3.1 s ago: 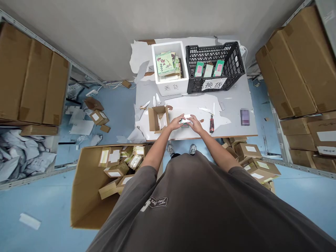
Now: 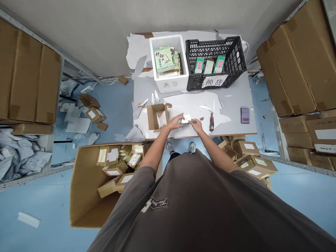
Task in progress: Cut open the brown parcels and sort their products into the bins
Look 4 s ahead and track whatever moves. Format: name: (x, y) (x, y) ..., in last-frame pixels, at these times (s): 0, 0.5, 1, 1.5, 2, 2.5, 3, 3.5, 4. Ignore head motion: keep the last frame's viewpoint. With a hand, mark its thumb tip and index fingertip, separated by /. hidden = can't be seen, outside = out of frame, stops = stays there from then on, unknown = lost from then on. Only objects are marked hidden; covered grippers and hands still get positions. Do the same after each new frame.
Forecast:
green and pink product box: (185, 119) (186, 119) (186, 119) (186, 120) (188, 105) (209, 65) (207, 61) (212, 61) (212, 61)
left hand: (184, 126)/(185, 121) (183, 124)/(185, 121) (184, 125)/(186, 123) (185, 125)/(180, 118) (183, 115)/(181, 104) (203, 77)/(201, 63) (202, 62)/(196, 53) (165, 105)/(161, 97) (160, 135)/(162, 133)

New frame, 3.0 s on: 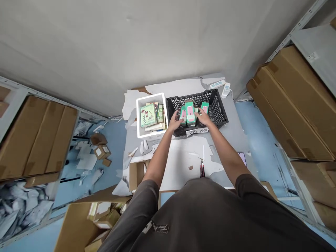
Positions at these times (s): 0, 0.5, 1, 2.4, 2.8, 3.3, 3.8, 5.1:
open empty cardboard box: (138, 175) (146, 175) (149, 174) outside hidden hidden hidden hidden
left hand: (182, 119)/(178, 110) (147, 165)/(144, 156) (146, 193)/(147, 191) outside outside (134, 242)/(124, 231) outside (126, 240)/(116, 251)
right hand: (192, 112)/(195, 108) (155, 148)/(154, 138) (156, 192)/(154, 183) outside outside (150, 234)/(142, 221) outside (119, 248)/(114, 237)

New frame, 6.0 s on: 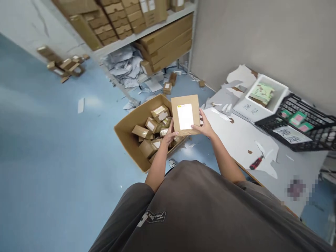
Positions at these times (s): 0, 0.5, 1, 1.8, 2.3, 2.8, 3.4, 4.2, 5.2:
taped brown parcel with white label: (185, 115) (242, 127) (235, 136) (243, 133) (243, 129) (242, 131) (236, 133) (240, 129) (238, 131)
left hand: (179, 133)/(177, 117) (230, 137)/(227, 123) (229, 140)/(229, 130) (240, 133)/(242, 129) (243, 127)/(237, 118) (241, 130)/(244, 123) (226, 140)/(230, 138) (237, 127)/(235, 119) (235, 133)/(237, 127)
right hand: (186, 126)/(195, 106) (245, 138)/(254, 127) (235, 140)/(243, 141) (248, 139)/(249, 134) (252, 132)/(253, 128) (247, 135)/(250, 134) (230, 146)/(233, 141) (248, 129)/(251, 127) (240, 137)/(243, 132)

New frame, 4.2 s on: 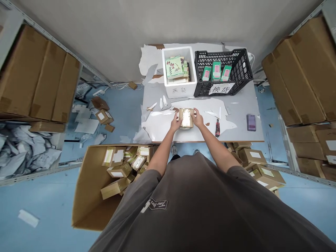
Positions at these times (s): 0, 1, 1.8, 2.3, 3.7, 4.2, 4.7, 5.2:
taped brown parcel with white label: (186, 118) (187, 120) (185, 113) (184, 108) (186, 122) (190, 125) stops
red and black utility knife: (217, 128) (217, 128) (217, 128) (217, 128) (217, 125) (214, 121) (190, 121) (188, 120)
left hand: (182, 119)/(176, 112) (185, 126)/(182, 118) (183, 119)/(177, 112) (184, 118)/(179, 108) (182, 130)/(179, 111) (191, 135)/(182, 117) (191, 133)/(184, 117) (188, 131)/(185, 118)
right hand: (191, 114)/(193, 109) (191, 124)/(191, 117) (190, 118)/(192, 109) (189, 120)/(189, 110) (215, 128)/(219, 123) (212, 123)/(213, 120) (188, 121)/(190, 119) (186, 124)/(190, 120)

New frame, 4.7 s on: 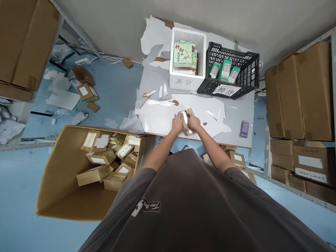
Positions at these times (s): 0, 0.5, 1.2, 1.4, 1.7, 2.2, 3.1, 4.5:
taped brown parcel with white label: (188, 121) (190, 121) (190, 122) (191, 122) (190, 121) (179, 112) (178, 117) (178, 119)
red and black utility knife: (188, 118) (187, 117) (197, 132) (198, 133) (205, 125) (195, 110) (201, 130) (198, 126)
left hand: (188, 131)/(184, 113) (186, 128)/(184, 114) (188, 129)/(184, 113) (189, 128)/(184, 113) (189, 128)/(183, 113) (180, 123)/(184, 117) (179, 127)/(183, 119) (183, 121)/(184, 115)
right hand: (188, 118)/(189, 116) (184, 121)/(189, 116) (193, 138)/(195, 134) (195, 139)/(197, 136) (197, 128)/(205, 124) (187, 116)/(193, 111) (191, 125)/(193, 127) (195, 126)/(194, 125)

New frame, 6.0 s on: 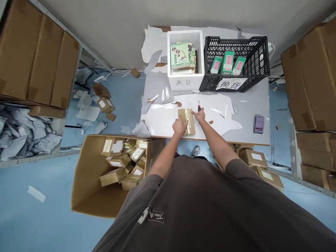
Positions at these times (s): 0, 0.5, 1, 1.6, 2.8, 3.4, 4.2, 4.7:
red and black utility knife: (199, 109) (201, 128) (204, 122) (201, 132) (202, 128) (202, 129) (202, 129) (202, 126)
left hand: (186, 121)/(179, 116) (182, 130)/(188, 128) (186, 132)/(189, 123) (185, 133)/(188, 121) (189, 127)/(189, 121) stops
right hand: (191, 112)/(198, 110) (193, 128)/(200, 128) (199, 117)/(200, 121) (196, 132)/(198, 134) (200, 129)/(200, 127) (200, 130)/(201, 128) (200, 129)/(200, 128) (199, 127)/(201, 125)

